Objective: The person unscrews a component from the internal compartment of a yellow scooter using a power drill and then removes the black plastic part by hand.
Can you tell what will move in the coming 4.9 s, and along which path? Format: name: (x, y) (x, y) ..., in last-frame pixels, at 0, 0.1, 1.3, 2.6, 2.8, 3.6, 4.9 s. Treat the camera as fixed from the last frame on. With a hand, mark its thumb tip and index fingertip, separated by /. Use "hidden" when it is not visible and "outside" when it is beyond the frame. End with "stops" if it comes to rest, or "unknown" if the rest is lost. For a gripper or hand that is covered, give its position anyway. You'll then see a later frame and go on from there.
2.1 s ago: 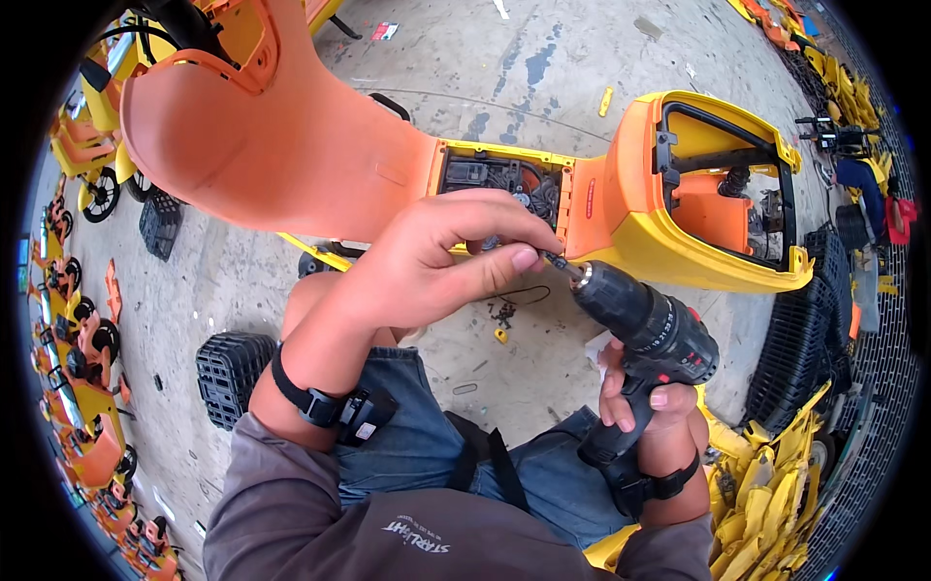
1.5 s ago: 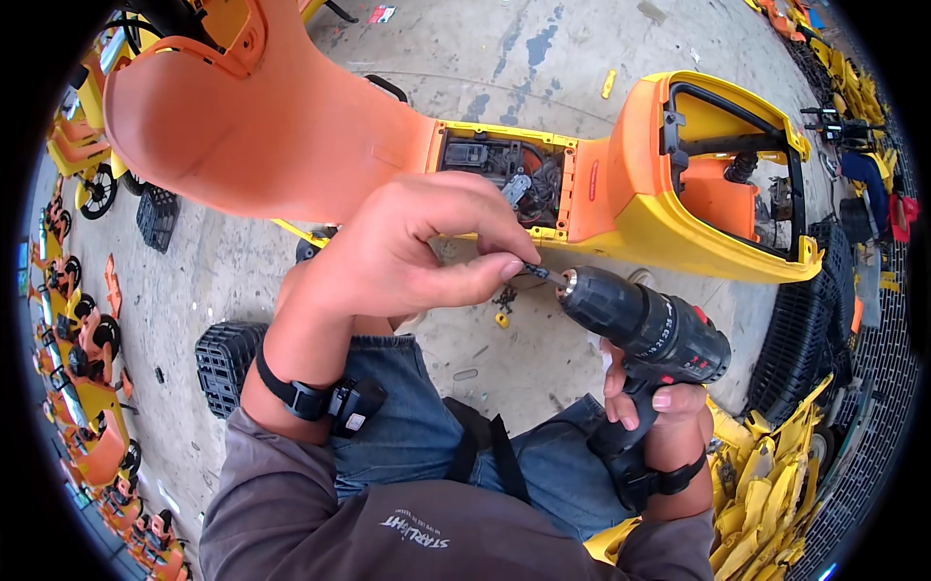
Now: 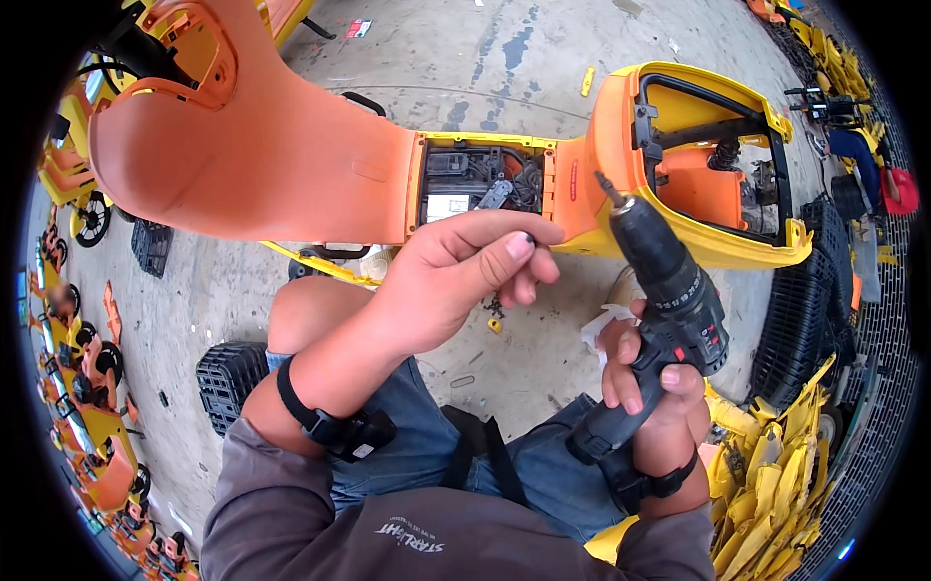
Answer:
black cordless power drill: (673, 309) (672, 312) (664, 310) (654, 304) (654, 304) (649, 303) (650, 313)
small black plastic piece: (604, 183) (592, 190) (568, 183) (553, 190) (552, 189) (548, 199) (548, 206)
left hand: (520, 243)/(551, 235) (525, 245)/(555, 236) (504, 202)/(497, 253) (490, 247)/(530, 237) (483, 239)/(504, 245) (515, 239)/(533, 243) (488, 290)/(504, 258)
right hand: (673, 379)/(632, 297) (668, 381)/(626, 301) (662, 381)/(617, 301) (652, 376)/(612, 296) (652, 377)/(611, 297) (647, 376)/(608, 298) (649, 384)/(610, 304)

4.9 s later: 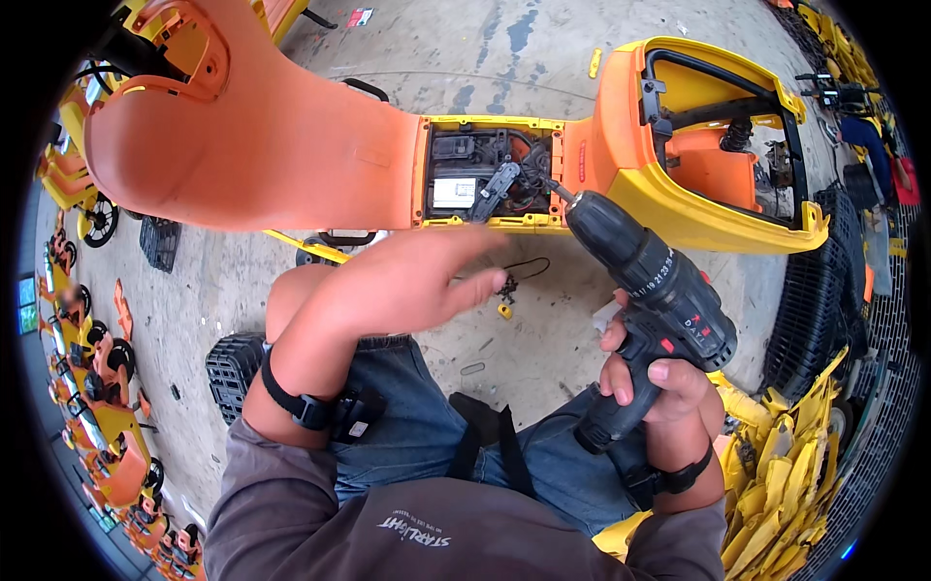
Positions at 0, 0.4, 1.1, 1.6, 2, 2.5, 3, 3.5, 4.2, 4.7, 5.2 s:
black cordless power drill: (662, 298) (641, 328) (634, 346) (635, 345) (640, 343) (638, 333) (611, 362) (593, 369) (575, 379) stops
small black plastic piece: (553, 184) (522, 212) (511, 225) (506, 224) (504, 222) (504, 217) (506, 228) (494, 243) (492, 255) (490, 255) (489, 241)
left hand: (491, 273)/(507, 240) (508, 233)/(513, 203) (486, 239)/(493, 218) (483, 236)/(483, 224) (478, 231)/(480, 222) (478, 227)/(488, 214) (475, 241)/(500, 210) (463, 252)/(494, 226) (464, 251)/(481, 240) (469, 248)/(478, 243) (472, 237)/(481, 235)
right hand: (660, 374)/(620, 289) (618, 395)/(610, 325) (603, 399)/(602, 369) (603, 406)/(604, 372) (606, 407)/(603, 352) (617, 397)/(602, 353) (598, 389)/(601, 338) (597, 383)/(603, 324) (608, 381)/(605, 334) (614, 371)/(600, 338) (615, 368)/(602, 335)

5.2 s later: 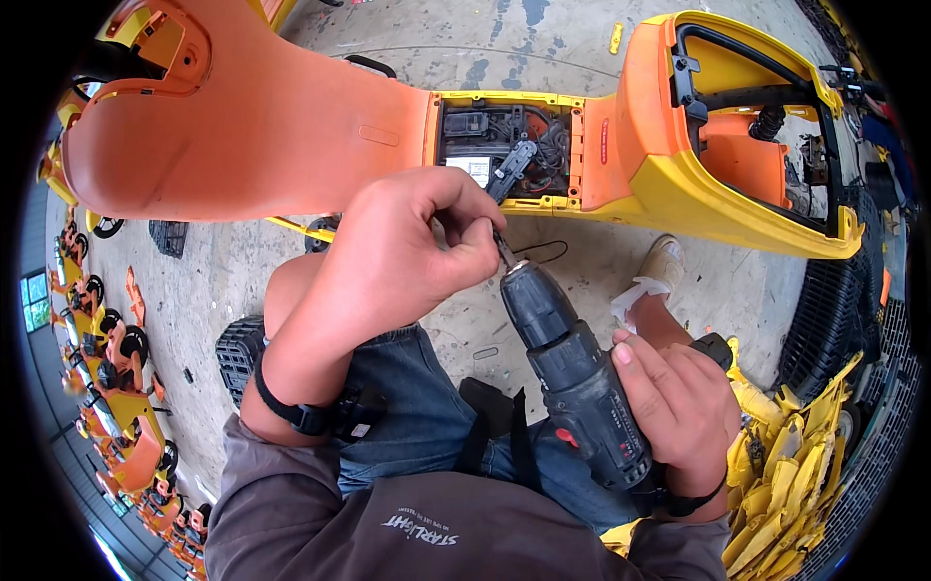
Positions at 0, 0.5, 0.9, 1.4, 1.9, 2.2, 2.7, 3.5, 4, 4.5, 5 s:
black cordless power drill: (583, 386) (588, 388) (589, 397) (577, 398) (585, 376) (585, 375) (587, 373) (616, 358) (657, 333) (633, 355) (646, 353)
small black plastic piece: (498, 237) (495, 230) (489, 236) hidden hidden hidden (498, 209) (505, 193) (524, 184) (517, 195) (510, 200)
left hand: (478, 233)/(489, 229) (472, 223)/(481, 216) (464, 205)/(500, 228) (485, 261)/(489, 269) (509, 207)/(514, 227) (502, 194)/(509, 216) (497, 181)/(505, 204) (494, 170)/(504, 187) (511, 202)/(525, 173) (494, 207)/(502, 193) (482, 206)/(493, 194)
right hand: (632, 380)/(621, 346) (634, 378)/(627, 349) (633, 384)/(628, 354) (624, 388)/(614, 356) (630, 376)/(625, 338) (629, 377)/(625, 335) (621, 383)/(629, 334) (603, 396)/(623, 324) (622, 402)/(633, 336) (622, 395)/(638, 314) (617, 412)/(630, 354)

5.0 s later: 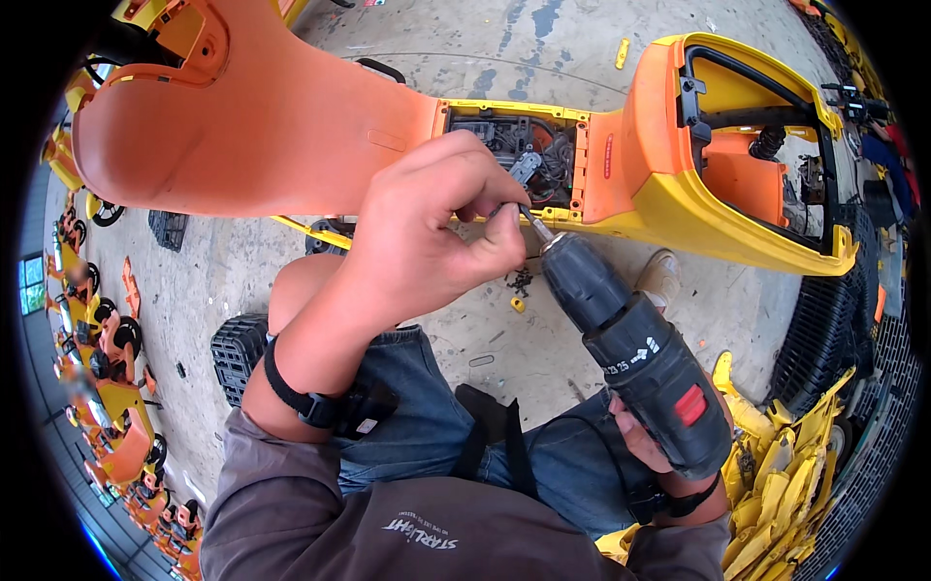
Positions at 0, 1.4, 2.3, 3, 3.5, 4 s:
black cordless power drill: (644, 363) (676, 330) (684, 313) (663, 277) stops
small black plastic piece: (524, 211) (519, 183) hidden hidden hidden hidden
left hand: (497, 215)/(508, 205) (494, 182)/(508, 177) (491, 156)/(516, 163) (468, 129)/(476, 143) (488, 126)/(502, 128) (484, 122)/(497, 118)
right hand: (615, 419)/(629, 363) (665, 412)/(629, 329) (671, 383)/(645, 293) (646, 317)/(629, 270) stops

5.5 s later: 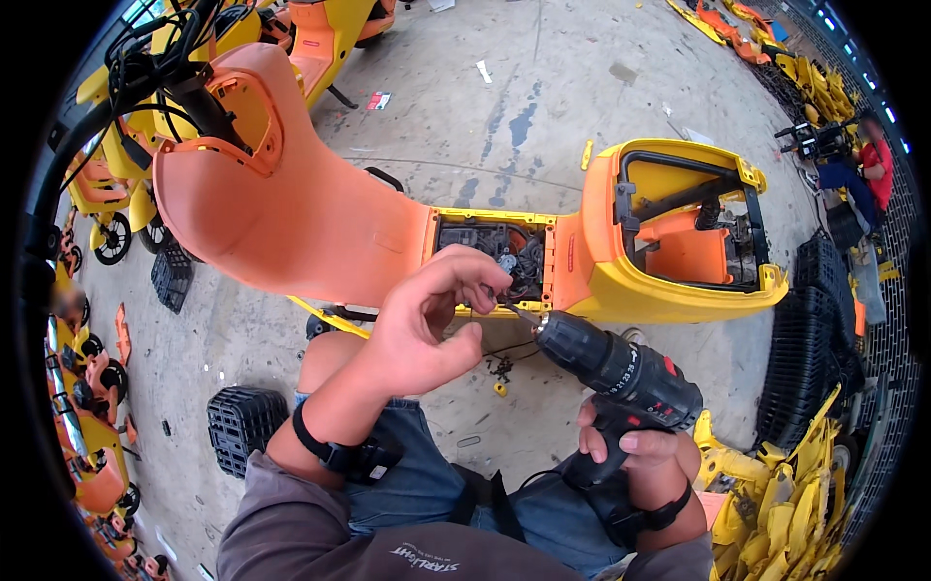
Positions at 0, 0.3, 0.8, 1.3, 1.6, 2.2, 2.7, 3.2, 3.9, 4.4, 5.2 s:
black cordless power drill: (633, 382) (634, 381) (635, 379) (641, 367) (635, 364) (627, 364) (620, 373) (621, 379) (624, 370) (624, 371) (639, 366)
small black plastic piece: (502, 299) (509, 301) (487, 277) hidden hidden hidden hidden hidden hidden hidden hidden
left hand: (479, 332)/(502, 284) (495, 310)/(505, 282) (482, 284)/(498, 246) (486, 289)/(482, 303) (466, 218)/(445, 171) (501, 292)/(505, 274) (488, 293)/(484, 288) (483, 302)/(503, 282) (487, 301)/(497, 286) (481, 290)/(485, 288) (505, 302)/(523, 268)
right hand: (632, 447)/(595, 380) (629, 444)/(595, 378) (634, 442)/(597, 374) (639, 430)/(604, 363) (634, 429)/(601, 361) (625, 426)/(593, 363) (610, 432)/(585, 368) (616, 440)/(587, 375) (629, 430)/(589, 369) (633, 433)/(587, 371) (650, 429)/(605, 368)

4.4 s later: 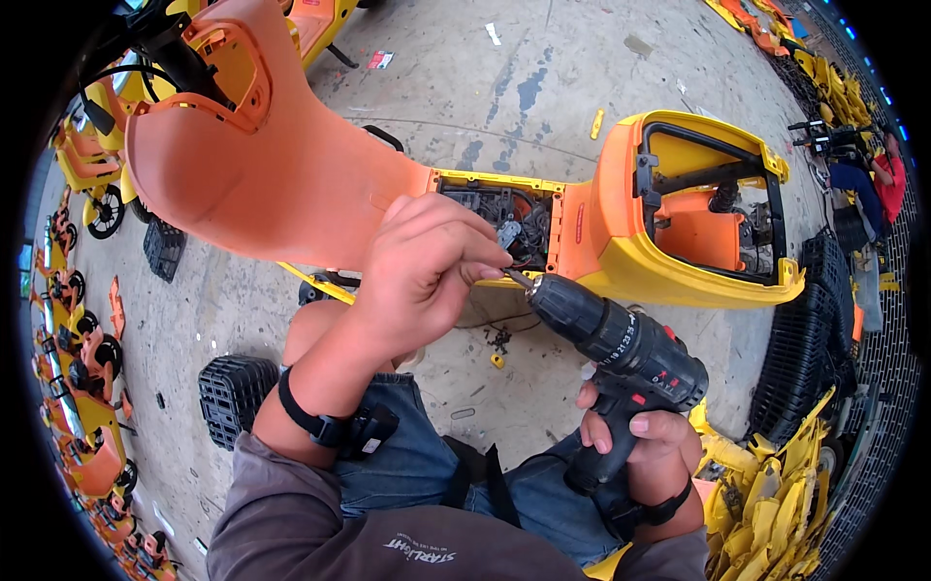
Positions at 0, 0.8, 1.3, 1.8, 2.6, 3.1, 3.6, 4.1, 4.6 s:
left hand: (488, 263)/(493, 260) (515, 277)/(538, 240) (507, 269)/(524, 254) (500, 273)/(516, 261) (496, 282)/(519, 263) (489, 291)/(514, 272) (486, 292)/(507, 277) (481, 293)/(503, 281) (477, 294)/(502, 284)

